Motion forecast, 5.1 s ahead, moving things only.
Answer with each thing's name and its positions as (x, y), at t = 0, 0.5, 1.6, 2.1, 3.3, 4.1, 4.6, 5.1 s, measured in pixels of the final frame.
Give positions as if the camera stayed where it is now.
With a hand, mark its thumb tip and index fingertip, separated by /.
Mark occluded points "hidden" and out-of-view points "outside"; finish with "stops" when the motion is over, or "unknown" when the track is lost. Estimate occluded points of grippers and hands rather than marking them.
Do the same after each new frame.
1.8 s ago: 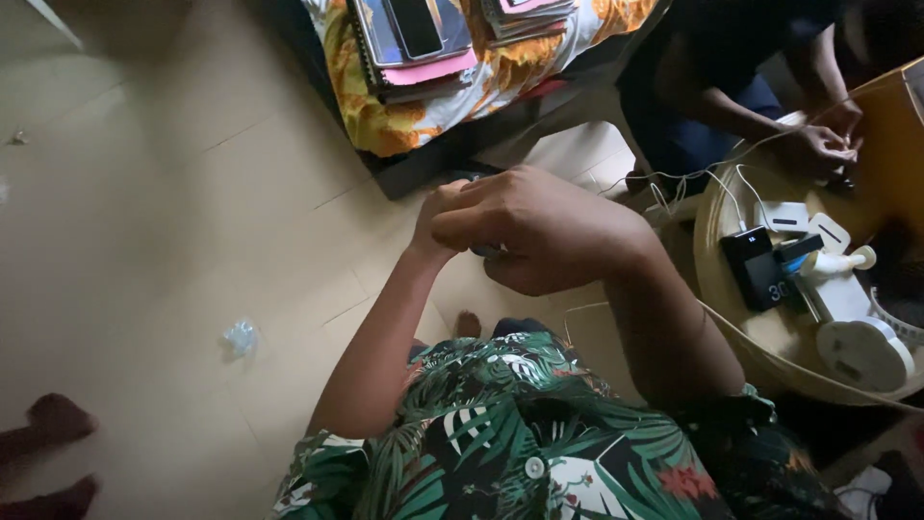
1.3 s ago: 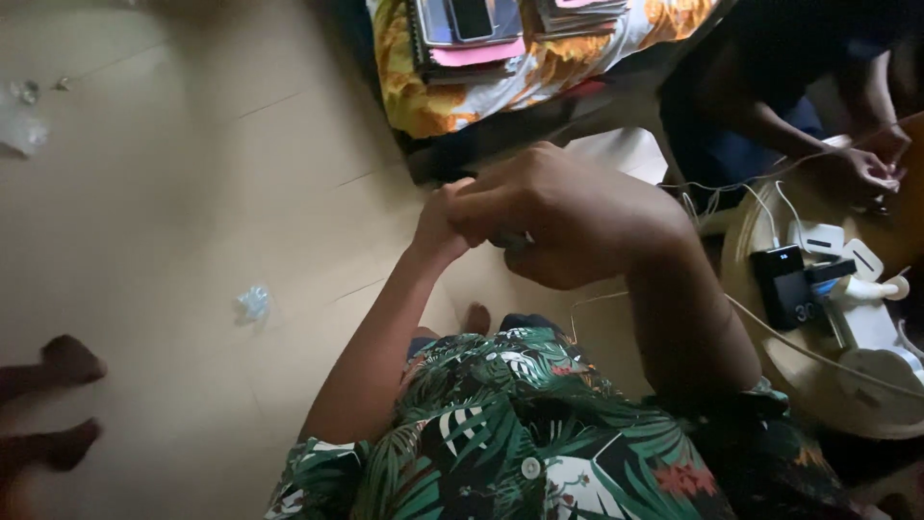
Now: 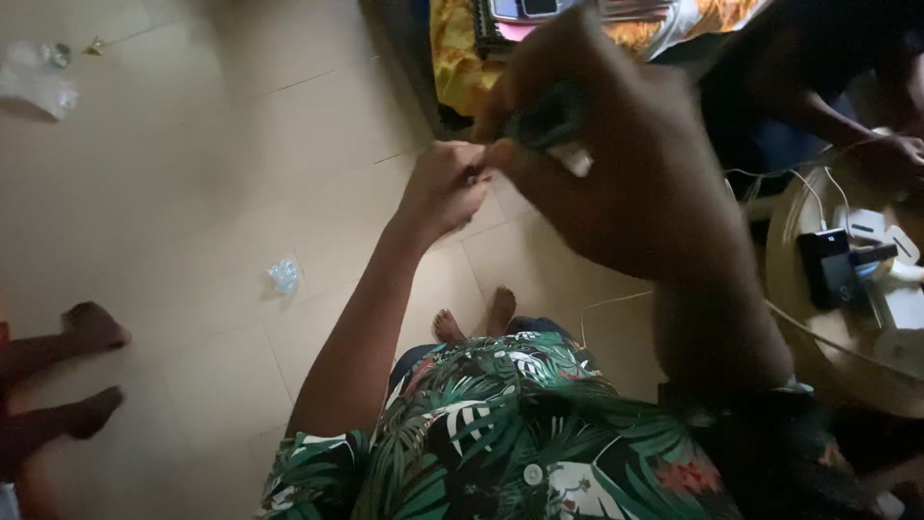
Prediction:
broom with teal grip and blue head: (476, 173) (453, 176) (455, 176) (406, 166) (469, 273) (399, 318) (338, 324) (338, 366)
left hand: (484, 172)/(474, 174) (471, 169)/(466, 176) (476, 185)/(478, 181) (419, 156)/(422, 164) (463, 252)/(451, 252) (403, 299)/(396, 295) (351, 290)/(347, 286) (367, 309)/(356, 311)
right hand: (495, 149)/(529, 99) (421, 126)/(436, 79) (450, 48)/(447, 44) (408, 79)/(437, 31) (473, 184)/(522, 149) (351, 297)/(346, 267) (287, 387)/(271, 364) (260, 420)/(235, 409)

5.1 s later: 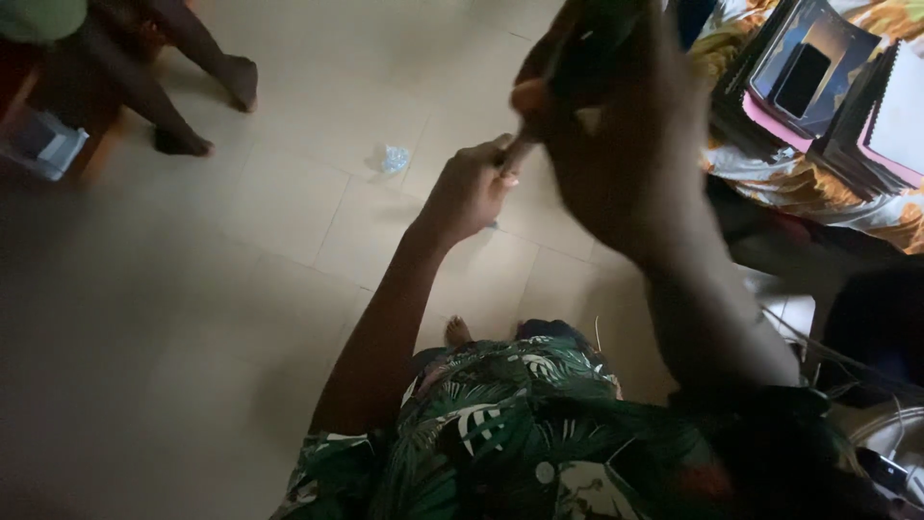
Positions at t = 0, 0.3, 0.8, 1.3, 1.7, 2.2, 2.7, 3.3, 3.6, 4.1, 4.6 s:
broom with teal grip and blue head: (510, 162) (533, 176) (532, 151) (634, 189) (700, 271) (721, 305) (714, 335) (791, 385) (835, 435) (879, 519) (799, 494)
left hand: (517, 171)/(509, 166) (536, 189)/(532, 186) (520, 149)/(534, 127) (604, 185)/(603, 175) (650, 256)/(650, 255) (659, 278)/(659, 277) (653, 296)/(659, 288) (707, 329)/(712, 320) (728, 359)/(725, 358) (762, 431)/(768, 421) (730, 444)/(728, 440)
right hand: (527, 84)/(574, 27) (571, 68)/(598, 37) (525, 133)/(552, 99) (739, 149)/(849, 109) (829, 234)/outside (862, 309)/outside (847, 370)/outside outside outside outside outside

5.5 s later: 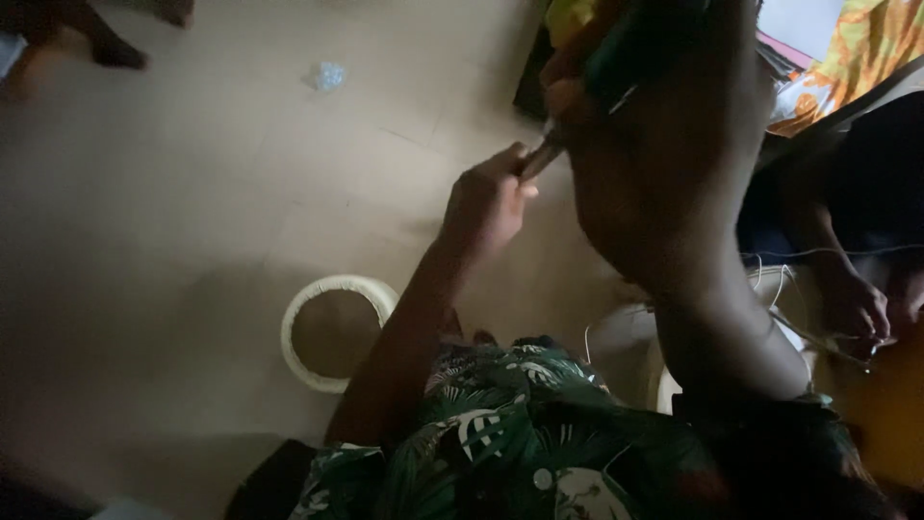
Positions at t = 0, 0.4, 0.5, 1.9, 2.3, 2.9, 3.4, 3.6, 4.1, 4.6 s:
broom with teal grip and blue head: (533, 165) (522, 146) (514, 142) (485, 30) outside outside outside outside outside (265, 24)
left hand: (532, 186)/(524, 168) (529, 176)/(519, 159) (522, 168)/(513, 147) (480, 70)/(486, 54) (487, 27)/(486, 1) (481, 17)/outside (468, 20)/(465, 5) (450, 26)/(445, 19) (380, 40)/(377, 28) (302, 65)/(297, 64)
right hand: (586, 105)/(630, 43) (538, 31)/outside (532, 32)/outside outside outside outside outside outside outside outside

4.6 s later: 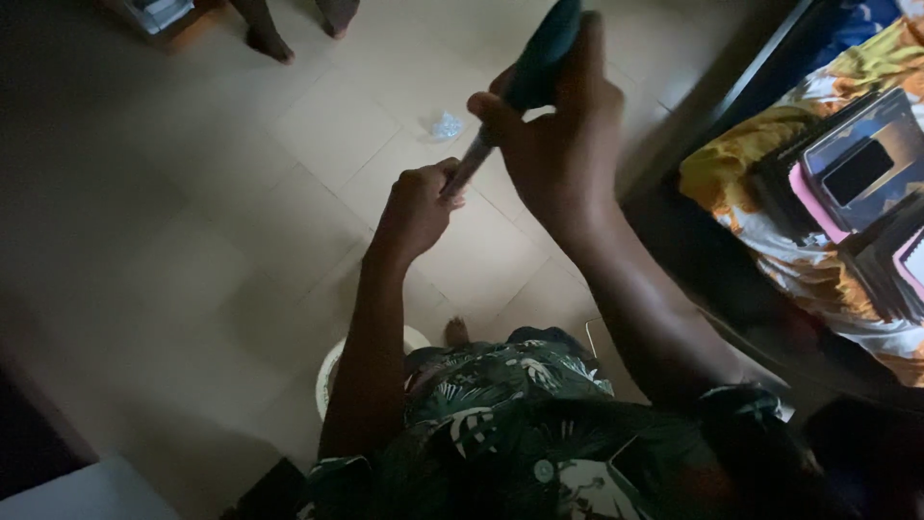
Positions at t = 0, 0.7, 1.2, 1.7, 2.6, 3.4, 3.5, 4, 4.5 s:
broom with teal grip and blue head: (458, 179) (464, 143) (529, 144) (596, 136) (653, 55) (734, 66) (734, 68) (726, 56) (709, 45)
left hand: (462, 195)/(457, 190) (466, 162)/(469, 150) (519, 172)/(525, 162) (577, 166)/(580, 147) (627, 85)/(636, 51) (689, 123)/(688, 93) (686, 124)/(686, 94) (678, 98)/(679, 89) (659, 86)/(666, 72)
right hand: (482, 93)/(535, 50) (438, 133)/(460, 81) (529, 90)/(584, 21) (626, 76)/(671, 26) (680, 30)/outside outside outside outside (760, 0)/outside

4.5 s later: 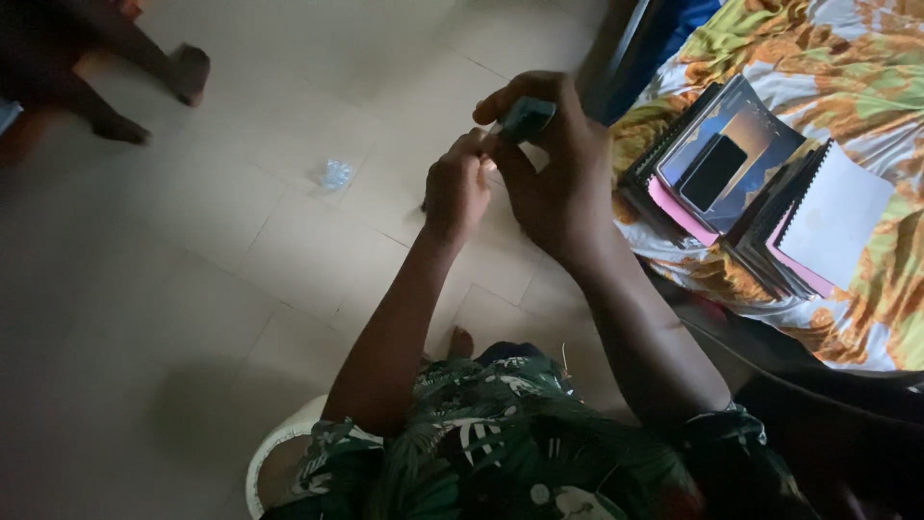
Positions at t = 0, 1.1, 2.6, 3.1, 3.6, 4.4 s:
broom with teal grip and blue head: (491, 143) (323, 142) (148, 154) (94, 137) (140, 74) outside
left hand: (482, 160)/(483, 147) (368, 157)/(372, 141) (240, 171)/(231, 163) (186, 150)/(176, 122) (201, 95)/(204, 79) (217, 28)/(216, 16)
right hand: (487, 137)/(514, 103) (255, 99)/(252, 36) (17, 165)/outside outside outside outside

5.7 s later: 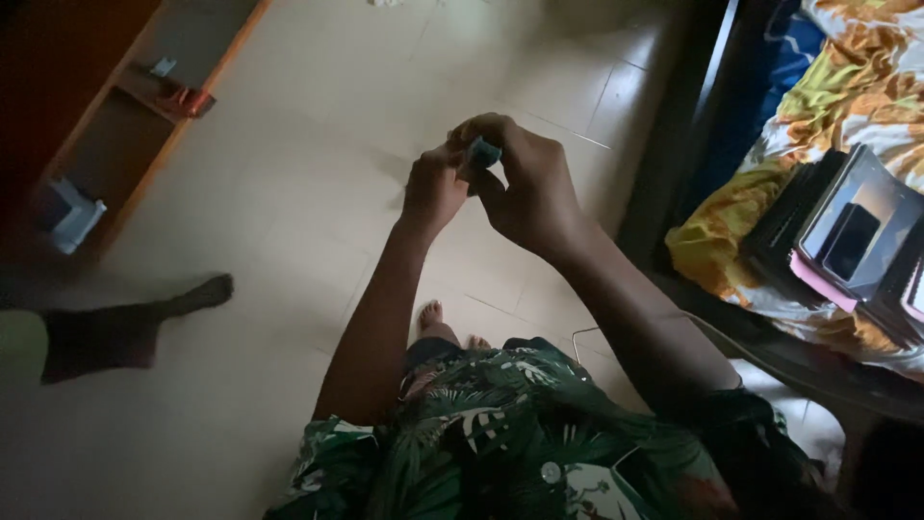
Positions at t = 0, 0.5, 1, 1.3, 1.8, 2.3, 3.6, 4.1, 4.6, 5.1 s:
broom with teal grip and blue head: (472, 159) (474, 113) (456, 111) (453, 110) (478, 94) (508, 131) (671, 90) (663, 57) (709, 33) (683, 58)
left hand: (477, 166)/(471, 145) (478, 144)/(494, 108) (458, 150)/(474, 123) (458, 120)/(464, 102) (492, 133)/(495, 116) (517, 166)/(523, 145) (649, 130)/(648, 110) (631, 93)/(633, 71) (664, 77)/(672, 53) (652, 96)/(656, 76)
right hand: (465, 167)/(468, 127) (450, 90)/(474, 35) (422, 93)/(433, 38) (424, 107)/(426, 70) (446, 23)/outside (502, 39)/outside (714, 6)/outside (720, 4)/outside outside outside

